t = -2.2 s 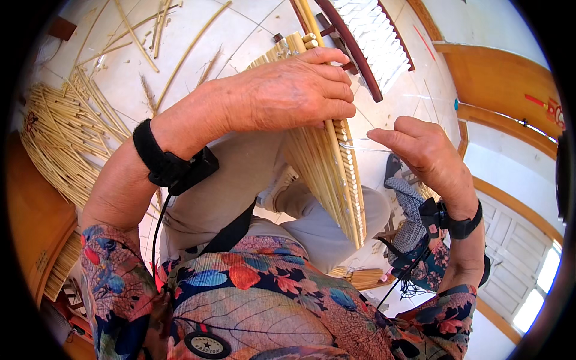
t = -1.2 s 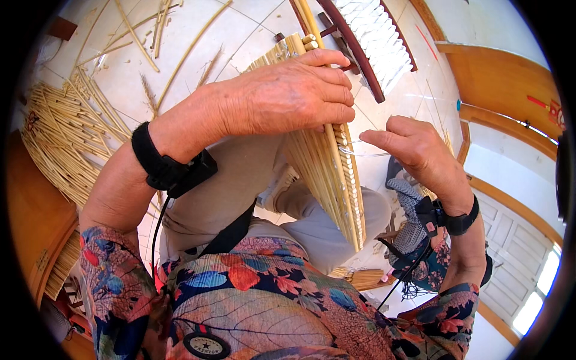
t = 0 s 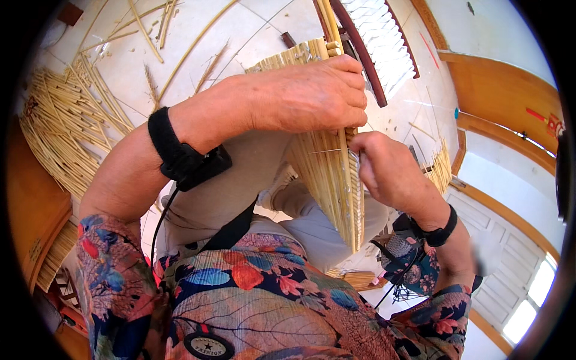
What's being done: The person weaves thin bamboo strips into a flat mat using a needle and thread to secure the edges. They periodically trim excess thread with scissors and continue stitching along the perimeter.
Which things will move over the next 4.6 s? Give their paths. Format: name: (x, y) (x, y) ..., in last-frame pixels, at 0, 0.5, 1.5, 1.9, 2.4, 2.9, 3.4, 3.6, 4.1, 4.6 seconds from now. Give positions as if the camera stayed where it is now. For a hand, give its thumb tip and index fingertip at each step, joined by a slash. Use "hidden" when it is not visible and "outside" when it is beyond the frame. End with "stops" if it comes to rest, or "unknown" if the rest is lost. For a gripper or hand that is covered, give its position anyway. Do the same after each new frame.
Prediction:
woven bamboo mat: (326, 151) (339, 152) (417, 176) (450, 143) (429, 171) (408, 164) (419, 147) (404, 143) (366, 132) (333, 119)
needle with white thread: (347, 148) (375, 146) (461, 159) (444, 174) (378, 171) (360, 187) (382, 203) (414, 156) (370, 142) (362, 135)
left hand: (337, 121)/(352, 120) (342, 111)/(353, 108) (443, 120)/(448, 95) (435, 99)/(452, 76) (380, 144)/(421, 142) (354, 155)/(388, 146) (388, 124)/(412, 119) (373, 110)/(398, 105) (339, 109)/(347, 97) (318, 95)/(320, 78)
right hand: (363, 159)/(357, 143) (389, 157)/(390, 149) (442, 180)/(450, 181) (444, 190)/(443, 191) (383, 185)/(385, 165) (372, 189)/(361, 169) (392, 198)/(395, 197) (401, 177)/(394, 178) (342, 161)/(344, 166) (363, 146)/(361, 147)

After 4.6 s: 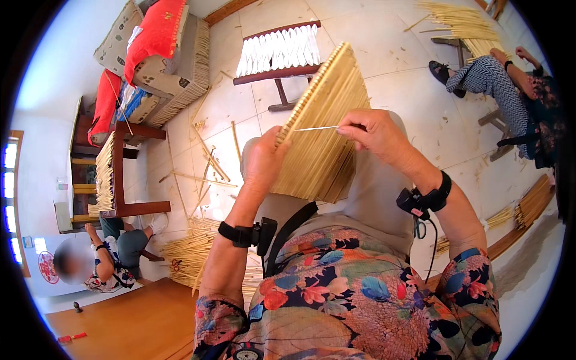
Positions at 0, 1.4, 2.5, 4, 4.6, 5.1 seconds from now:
woven bamboo mat: (322, 135) (326, 127) (322, 125) (324, 130) (332, 142) (328, 143)
needle with white thread: (331, 128) (309, 139) (297, 137) (304, 141) (333, 163) (331, 165)
left hand: (288, 142)/(280, 130) (290, 165)/(284, 145) (285, 163)/(280, 144) (293, 169)/(283, 150) (314, 184)/(302, 165) (310, 189)/(297, 165)
right hand: (342, 132)/(345, 133) (319, 147)/(313, 142) (312, 147)/(300, 138) (317, 146)/(308, 140) (345, 169)/(337, 161) (341, 171)/(333, 161)

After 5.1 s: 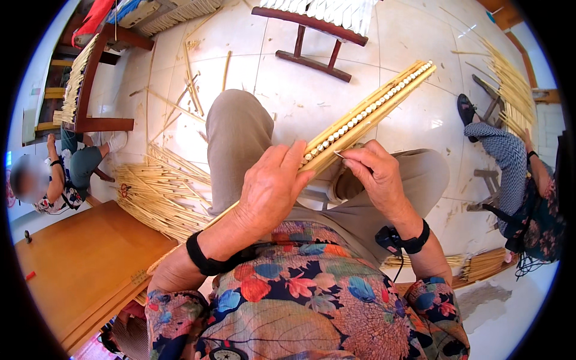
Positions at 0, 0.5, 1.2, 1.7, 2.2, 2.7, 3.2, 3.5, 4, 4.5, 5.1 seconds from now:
woven bamboo mat: (349, 131) (348, 132) (356, 134) (354, 131) (356, 133) (360, 139) (359, 137) (359, 135) (358, 136) (343, 121) (374, 79)
needle with white thread: (338, 155) (338, 155) (344, 160) (343, 156) (344, 160) (345, 166) (342, 167) (341, 167) (342, 170) (343, 156) (473, 66)
left hand: (306, 175)/(303, 141) (303, 177)/(303, 138) (303, 183)/(309, 147) (301, 180)/(302, 148) (302, 183)/(304, 150) (302, 188)/(308, 157) (300, 189)/(306, 157) (300, 190)/(305, 157) (302, 191)/(307, 156) (288, 156)/(287, 125) (272, 98)/(265, 54)
right hand: (347, 165)/(343, 152) (346, 163)/(344, 152) (353, 169)/(353, 156) (362, 169)/(355, 157) (362, 176)/(356, 161) (359, 179)/(353, 166) (355, 177)/(347, 165) (347, 173)/(342, 163) (345, 177)/(345, 168) (357, 169)/(358, 166) (466, 89)/(456, 80)

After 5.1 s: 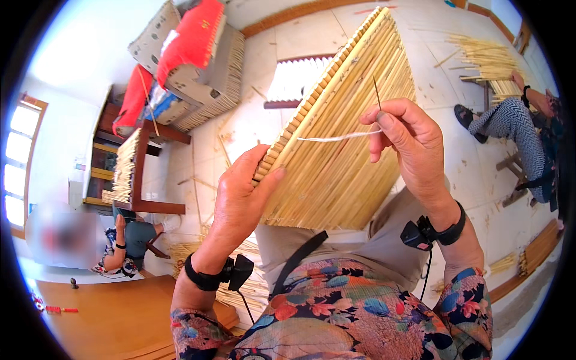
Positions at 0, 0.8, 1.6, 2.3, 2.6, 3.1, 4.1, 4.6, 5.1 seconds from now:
woven bamboo mat: (337, 139) (301, 160) (299, 173) (311, 178) (317, 178) (315, 178) (313, 180) (313, 186) (339, 196)
needle with white thread: (377, 97) (258, 176) (271, 175) (285, 187) (290, 190) (288, 190) (291, 190) (293, 197) (339, 217)
left hand: (278, 173)/(267, 148) (237, 205)/(228, 180) (242, 208)/(234, 184) (259, 217)/(245, 197) (262, 217)/(248, 192) (261, 219)/(248, 194) (263, 218)/(252, 199) (268, 227)/(256, 205) (301, 241)/(291, 215)
right hand: (380, 116)/(370, 115) (286, 184)/(269, 173) (303, 180)/(280, 169) (325, 195)/(301, 184) (332, 198)/(305, 187) (328, 195)/(302, 184) (330, 197)/(305, 186) (331, 206)/(306, 194) (363, 224)/(340, 212)

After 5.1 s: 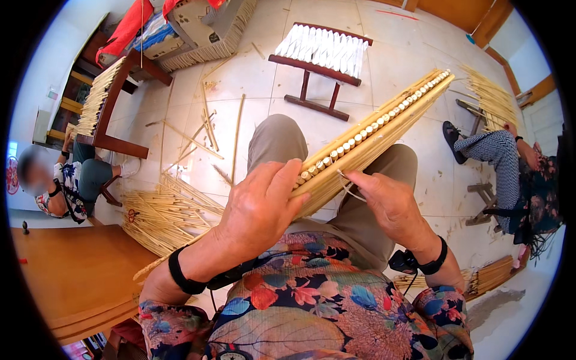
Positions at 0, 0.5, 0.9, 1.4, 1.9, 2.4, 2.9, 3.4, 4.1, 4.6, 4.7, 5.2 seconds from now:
woven bamboo mat: (356, 151) (357, 151) (360, 152) (361, 158) (361, 162) (358, 160) (357, 160) (363, 157) (360, 150) (356, 142) (357, 142) (345, 158)
needle with white thread: (344, 176) (346, 179) (346, 180) (346, 188) (344, 197) (346, 198) (347, 200) (354, 200) (341, 181) (337, 170) (339, 168) hidden
left hand: (299, 194)/(299, 160) (306, 198)/(310, 161) (308, 196)/(313, 162) (312, 201)/(317, 169) (311, 204)/(318, 174) (313, 203)/(319, 173) (313, 208)/(320, 178) (320, 205)/(329, 171) (315, 189)/(320, 159) (315, 184)/(320, 154) (316, 185)/(320, 154) (324, 186)/(338, 166)
right hand: (365, 191)/(349, 170) (365, 195)/(351, 174) (359, 193)/(351, 174) (356, 197)/(351, 186) (351, 199)/(347, 188) (349, 198)/(350, 190) (348, 197)/(349, 186) (359, 196)/(360, 190) (346, 179)/(349, 174) (336, 169)/(339, 164) (338, 168)/(341, 164) (351, 168)/(357, 164)

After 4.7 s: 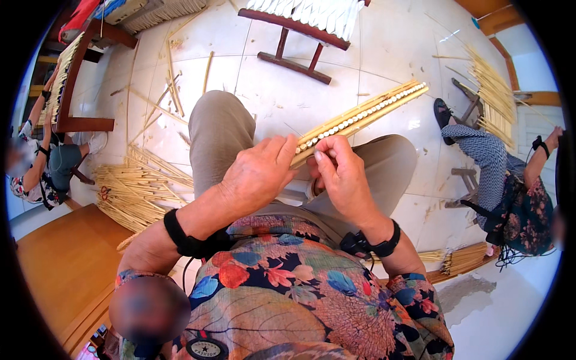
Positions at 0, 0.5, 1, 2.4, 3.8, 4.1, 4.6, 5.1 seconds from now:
woven bamboo mat: (342, 124) (326, 144) (305, 146) (299, 139) (312, 139) stops
needle with white thread: (317, 155) hidden hidden (310, 102) (322, 179) stops
left hand: (289, 172)/(295, 138) (298, 176)/(316, 154) (285, 180)/(298, 155) (289, 174)/(289, 154) (279, 189)/(289, 167) stops
right hand: (316, 155)/(320, 149) (331, 158)/(340, 153) (307, 156)/(316, 151) (314, 106)/(308, 108) (334, 186)/(331, 173) (334, 194)/(327, 178) stops

